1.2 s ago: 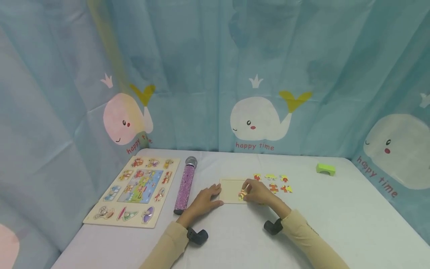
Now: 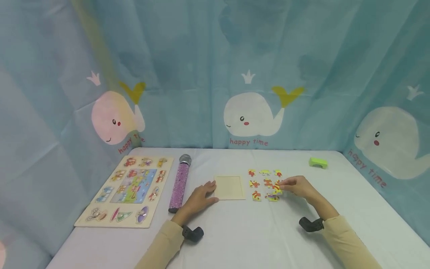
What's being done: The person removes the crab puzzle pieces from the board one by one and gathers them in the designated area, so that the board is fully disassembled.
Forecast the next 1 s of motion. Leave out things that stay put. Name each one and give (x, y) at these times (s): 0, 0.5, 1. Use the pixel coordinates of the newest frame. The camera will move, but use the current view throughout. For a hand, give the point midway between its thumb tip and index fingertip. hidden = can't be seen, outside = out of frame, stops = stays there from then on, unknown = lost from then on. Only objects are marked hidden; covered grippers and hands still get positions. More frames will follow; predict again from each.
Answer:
yellow and red puzzle piece: (277, 188) (286, 196) (287, 196)
right hand: (276, 188) (286, 195) (288, 196)

